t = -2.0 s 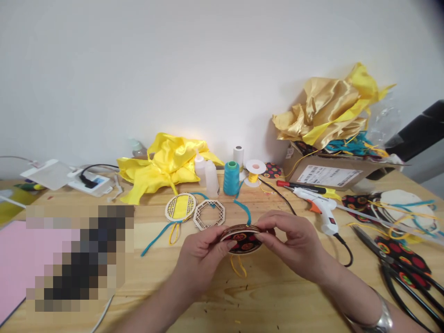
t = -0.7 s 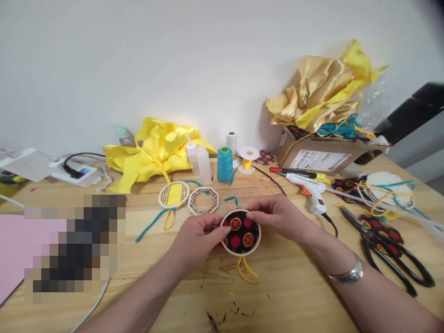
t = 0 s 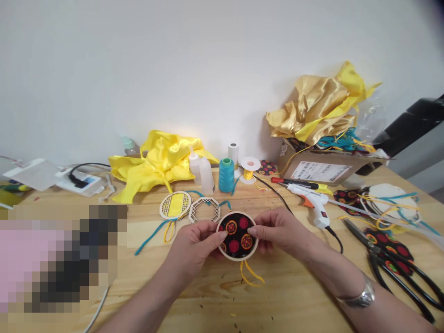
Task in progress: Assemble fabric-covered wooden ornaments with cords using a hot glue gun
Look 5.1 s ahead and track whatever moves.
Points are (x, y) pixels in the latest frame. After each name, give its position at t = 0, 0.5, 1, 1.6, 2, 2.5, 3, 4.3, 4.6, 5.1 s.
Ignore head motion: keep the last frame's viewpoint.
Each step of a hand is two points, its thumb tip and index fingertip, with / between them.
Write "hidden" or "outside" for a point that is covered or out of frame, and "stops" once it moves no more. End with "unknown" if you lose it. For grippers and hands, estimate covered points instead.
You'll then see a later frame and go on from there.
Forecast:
black floral fabric ornament with cords: (237, 236) (239, 237) (243, 239) (245, 252) (245, 254) (242, 250) (240, 246) (239, 242) stops
thin round wooden ring: (237, 236) (239, 237) (243, 239) (245, 252) (245, 254) (242, 250) (240, 246) (239, 242) stops
left hand: (232, 231)/(230, 236) (233, 233)/(233, 237) (234, 241)/(226, 218) (240, 272)/(246, 227) (240, 273)/(246, 229) (240, 269)/(243, 224) (238, 264)/(240, 221) (239, 258)/(237, 216) stops
right hand: (246, 230)/(253, 243) (246, 230)/(258, 242) (250, 232)/(261, 243) (252, 242)/(263, 252) (252, 244)/(262, 254) (253, 241)/(254, 250) (247, 227)/(246, 230) (271, 200)/(268, 206) (252, 225)/(250, 227) (249, 224)/(252, 229)

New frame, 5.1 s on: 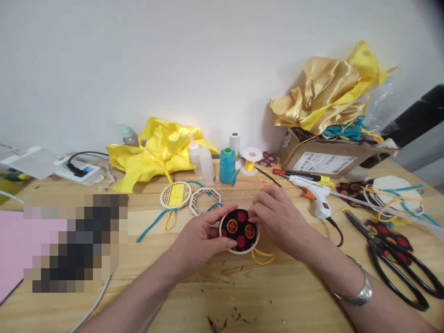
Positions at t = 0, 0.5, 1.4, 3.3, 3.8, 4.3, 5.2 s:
black floral fabric ornament with cords: (239, 230) (238, 228) (234, 222) (238, 226) (241, 230) (241, 222) (236, 214)
thin round wooden ring: (239, 230) (238, 228) (234, 222) (238, 226) (241, 230) (241, 222) (236, 214)
left hand: (239, 245)/(237, 206) (239, 242)/(237, 204) (234, 235)/(232, 201) (237, 238)/(236, 204) (239, 242)/(238, 205) (235, 229)/(224, 200) (228, 218)/(219, 205)
right hand: (249, 214)/(252, 219) (276, 184)/(277, 194) (249, 227)/(250, 232) unknown

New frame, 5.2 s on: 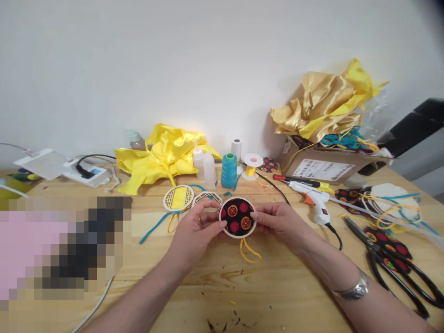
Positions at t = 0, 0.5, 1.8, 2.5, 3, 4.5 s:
black floral fabric ornament with cords: (237, 217) (244, 231) (242, 240) (238, 239) stops
thin round wooden ring: (237, 217) (244, 231) (242, 239) (240, 238) stops
left hand: (230, 221)/(220, 208) (235, 233)/(231, 220) (229, 237)/(233, 229) (236, 261)/(235, 215) (240, 261)/(236, 223) (233, 254)/(235, 224)
right hand: (249, 213)/(247, 221) (251, 217)/(252, 227) (251, 225)/(255, 235) (256, 247)/(249, 223) (249, 254)/(249, 230) (248, 248)/(247, 232)

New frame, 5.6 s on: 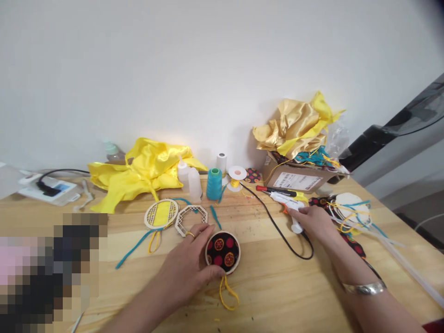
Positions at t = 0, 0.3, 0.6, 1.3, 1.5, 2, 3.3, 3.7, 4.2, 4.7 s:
white hot glue gun: (292, 205) (299, 203) (303, 201) (326, 192) (319, 206) (278, 220) (287, 261) (286, 255) (283, 253) (279, 244)
left hand: (216, 265)/(214, 228) (216, 254)/(212, 226) (215, 251)/(211, 227) (215, 244)/(214, 227) (215, 244)/(215, 228) (212, 242)/(212, 226) (227, 277)/(220, 226) stops
right hand: (288, 208)/(299, 224) (300, 208)/(306, 224) (300, 207)/(305, 219) (311, 202)/(314, 201) (304, 216)/(303, 214) (276, 238)/(257, 224) (279, 275)/(279, 269) (278, 266)/(284, 267) (275, 263)/(281, 264) (270, 253)/(271, 251)

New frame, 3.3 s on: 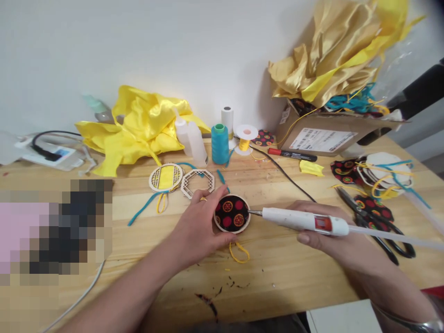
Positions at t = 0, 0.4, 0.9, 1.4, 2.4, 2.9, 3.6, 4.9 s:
thin round wooden ring: (232, 214) (232, 213) (232, 214) (231, 213) (229, 206) (226, 200) stops
white hot glue gun: (304, 221) (303, 215) (299, 214) (296, 204) (307, 210) (283, 233) (281, 232) (292, 213)
left hand: (235, 234)/(226, 188) (233, 229)/(227, 185) (232, 230)/(228, 188) (233, 232)/(228, 186) (231, 222)/(218, 178) (229, 214)/(215, 177) stops
right hand: (293, 234)/(292, 228) (292, 226)/(298, 227) (289, 223)/(295, 224) (283, 213)/(284, 212) (296, 221)/(292, 221) (272, 245)/(290, 243) (270, 241)/(291, 240) (282, 224)/(301, 229)

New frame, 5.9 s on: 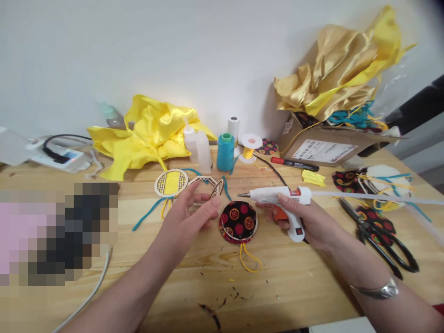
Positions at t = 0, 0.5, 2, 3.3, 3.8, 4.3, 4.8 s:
thin round wooden ring: (216, 191) (218, 195) (236, 221) stops
white hot glue gun: (282, 199) (283, 208) (274, 210) (271, 210) (272, 210) (270, 211) (278, 207)
left hand: (219, 195)/(202, 181) (221, 195)/(203, 183) (244, 241)/(223, 186) stops
right hand: (278, 196)/(268, 206) (279, 207)/(269, 219) (260, 217)/(274, 225) (257, 217)/(275, 225) (258, 217)/(273, 224) (257, 218)/(272, 225) (265, 215)/(280, 222)

